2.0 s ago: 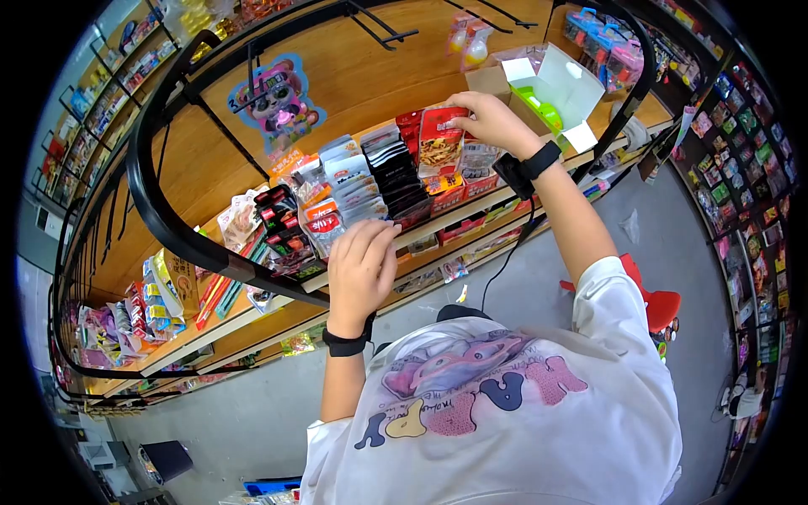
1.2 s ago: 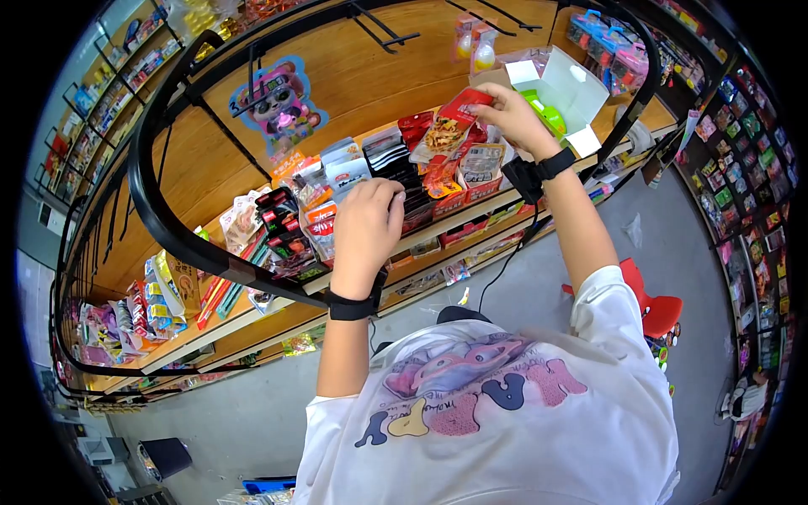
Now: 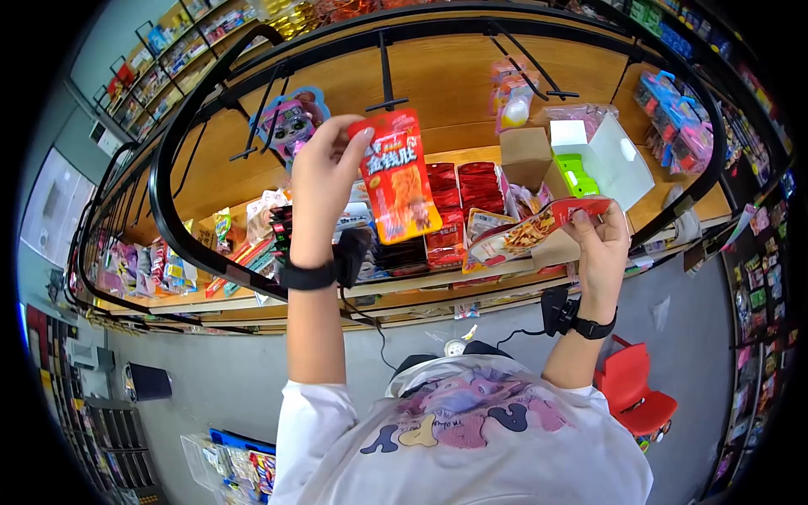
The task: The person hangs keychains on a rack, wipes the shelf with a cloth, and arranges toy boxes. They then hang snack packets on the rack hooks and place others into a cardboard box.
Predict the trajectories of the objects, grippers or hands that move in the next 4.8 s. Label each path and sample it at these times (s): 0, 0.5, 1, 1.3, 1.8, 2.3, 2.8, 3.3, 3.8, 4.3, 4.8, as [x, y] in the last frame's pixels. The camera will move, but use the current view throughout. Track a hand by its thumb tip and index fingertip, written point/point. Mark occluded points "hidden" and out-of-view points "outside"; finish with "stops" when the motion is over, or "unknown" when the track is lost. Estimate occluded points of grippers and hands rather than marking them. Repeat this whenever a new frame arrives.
red and white snack packet with food photo: [533, 231] [545, 238] [547, 244] [551, 247] [549, 252] [545, 250] [487, 209] [518, 241] [472, 212] [431, 165] [426, 177]
red and orange snack packet: [396, 175] [409, 161] [416, 158] [419, 157] [397, 106] [402, 91] [406, 83] stops
red and orange snack packet: hidden hidden hidden hidden hidden hidden hidden [416, 207] [399, 184] [393, 164] [392, 164]
left hand: [368, 134]/[362, 125] [379, 118]/[372, 114] [374, 117]/[367, 114] [376, 118]/[370, 113] [369, 78]/[368, 74] [370, 62]/[361, 55] [459, 277]/[433, 216] [383, 232]/[378, 208] [361, 208]/[355, 193] [371, 193]/[365, 184] [370, 145]/[358, 127]
right hand: [578, 211]/[584, 192] [588, 221]/[590, 206] [584, 227]/[587, 216] [588, 229]/[590, 219] [588, 233]/[591, 224] [582, 233]/[586, 221] [527, 185]/[524, 164] [549, 189]/[541, 193] [445, 152]/[447, 139] [405, 114]/[410, 120] [403, 114]/[410, 125]

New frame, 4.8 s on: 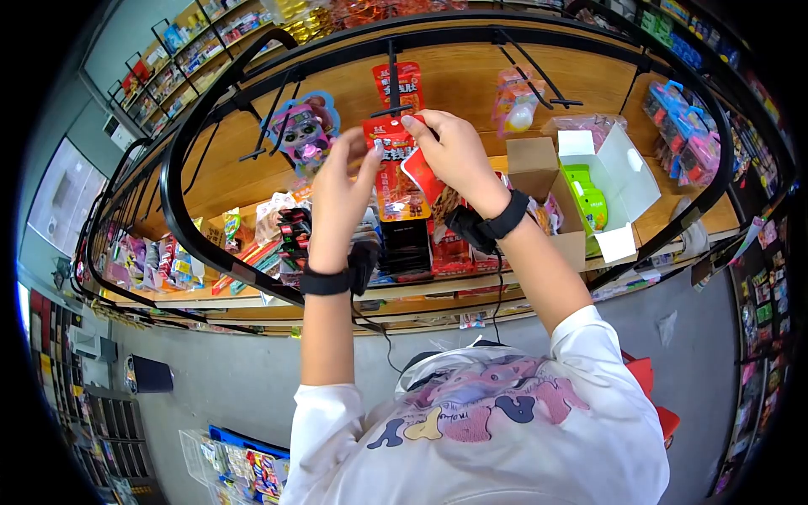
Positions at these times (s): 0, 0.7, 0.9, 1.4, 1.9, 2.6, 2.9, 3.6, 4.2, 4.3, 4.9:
red and white snack packet with food photo: [431, 183] [436, 185] [439, 160] [457, 150] [424, 149] [433, 170] [422, 160] [412, 117] stops
red and orange snack packet: [396, 169] [400, 164] [401, 142] [402, 105] [402, 91] [402, 91] [402, 91] [402, 91] hidden hidden hidden
left hand: [376, 150]/[365, 132] [378, 116]/[375, 109] [377, 99]/[373, 96] [376, 73]/[370, 69] [423, 198]/[409, 162] [394, 142]/[392, 134] [387, 126]/[382, 116] [376, 93]/[377, 84] [372, 126]/[360, 105] [383, 170]/[378, 148] [431, 235]/[437, 213]
right hand: [408, 121]/[416, 132] [408, 115]/[419, 124] [419, 96]/[431, 98] [460, 116]/[451, 101] [449, 115]/[450, 106] [430, 152]/[430, 127] [422, 127]/[425, 121] [416, 93]/[420, 88] [460, 120]/[469, 111] [474, 168]/[481, 158] [463, 218]/[459, 216]

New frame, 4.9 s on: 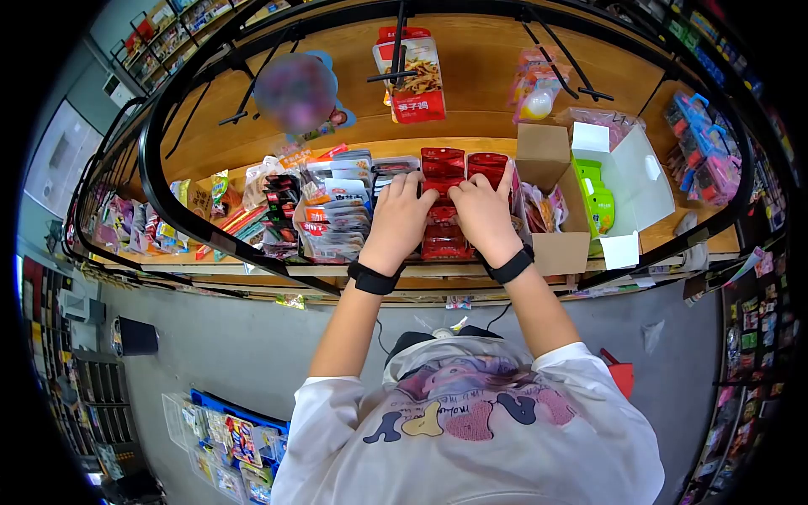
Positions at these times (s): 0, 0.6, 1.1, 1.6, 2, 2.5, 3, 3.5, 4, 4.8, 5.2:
stack of red and orange snack packets: [443, 230] [444, 228] [444, 210] [445, 219] [429, 186] [400, 156] [400, 147] [405, 144] [406, 146] stops
left hand: [425, 217]/[434, 194] [434, 212]/[432, 194] [438, 202]/[414, 159] [423, 251]/[385, 205] [425, 171]/[398, 133] [386, 127]/[384, 118] [383, 115]/[387, 108] [383, 115]/[387, 100] [386, 117]/[385, 91] stops
right hand: [463, 202]/[458, 199] [456, 203]/[457, 199] [456, 174]/[458, 166] [459, 183]/[461, 174] [451, 133]/[452, 115] [414, 104]/[416, 87] [413, 96]/[417, 80] [413, 97]/[417, 77] [418, 97]/[422, 71] [418, 97]/[428, 64] [418, 94]/[425, 64]

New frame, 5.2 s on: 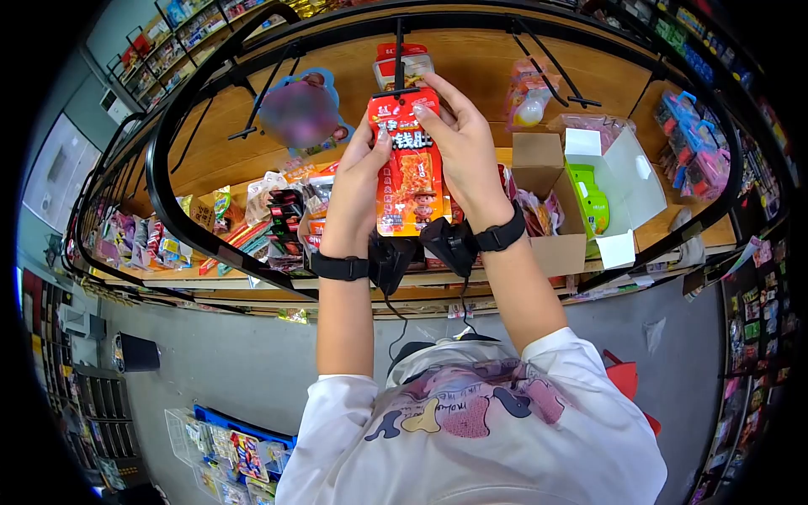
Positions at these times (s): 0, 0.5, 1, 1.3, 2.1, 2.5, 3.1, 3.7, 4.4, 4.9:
stack of red and orange snack packets: [408, 163] [409, 153] [407, 120] [406, 128] [405, 132] [404, 134] [407, 132] stops
left hand: [390, 132]/[391, 105] [391, 126]/[388, 98] [392, 111]/[363, 82] [402, 124]/[377, 92] [405, 127]/[368, 90] [394, 124]/[361, 91] [354, 94]/[360, 72] [338, 102]/[343, 78] [431, 381]/[428, 381] [453, 360]/[450, 353]
right hand: [419, 109]/[424, 80] [419, 99]/[415, 79] [419, 87]/[430, 66] [416, 118]/[443, 78] [408, 130]/[439, 83] [412, 139]/[440, 90] [467, 78]/[443, 63] [473, 95]/[460, 70] [540, 427]/[524, 433] [446, 424]/[463, 417]

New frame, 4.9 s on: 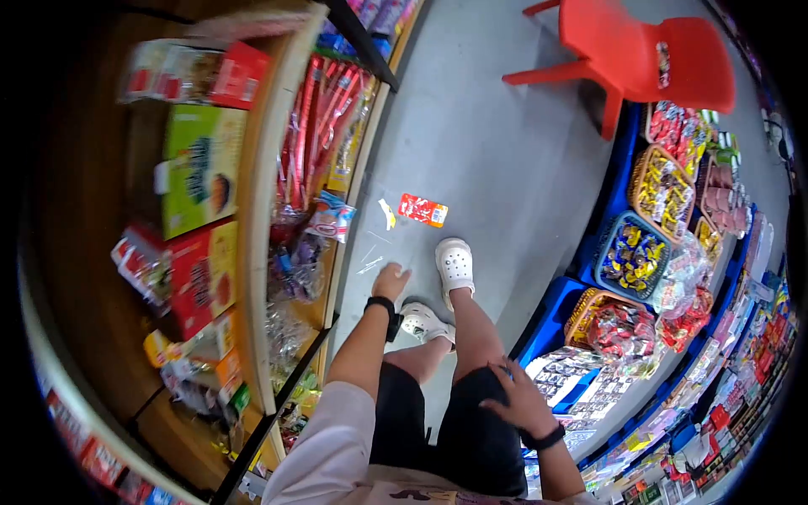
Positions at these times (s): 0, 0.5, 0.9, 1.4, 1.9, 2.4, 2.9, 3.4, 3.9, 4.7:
red and orange snack packet: [423, 211] [425, 210] [424, 222] outside hidden hidden hidden hidden hidden hidden
left hand: [409, 271]/[398, 268] [422, 213]/[398, 202] [413, 224]/[411, 220] outside unknown
right hand: [485, 404]/[494, 364] [487, 397]/[498, 340] [462, 410]/[473, 360] outside unknown

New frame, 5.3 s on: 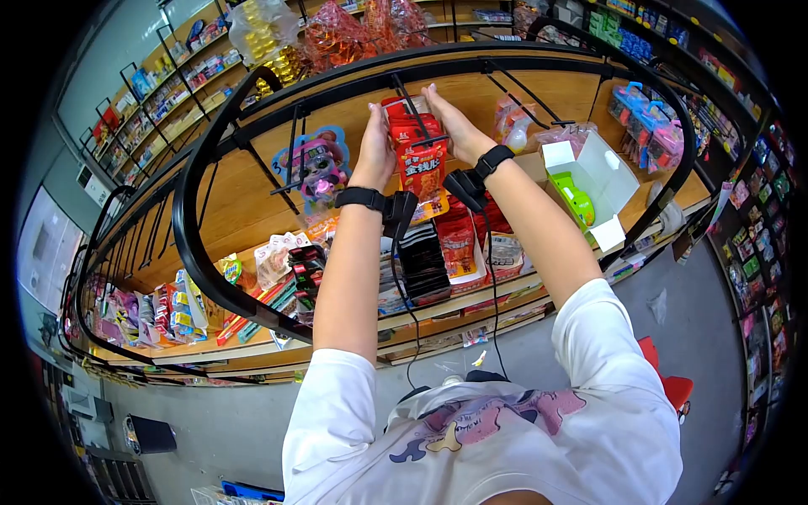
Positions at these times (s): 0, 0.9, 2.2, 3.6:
left hand: [369, 101]/[400, 98] [366, 116]/[388, 118] [358, 122]/[389, 125] [398, 156]/[392, 154]
right hand: [432, 83]/[406, 100] [453, 102]/[428, 105] [450, 100]/[424, 108] [438, 159]/[441, 127]

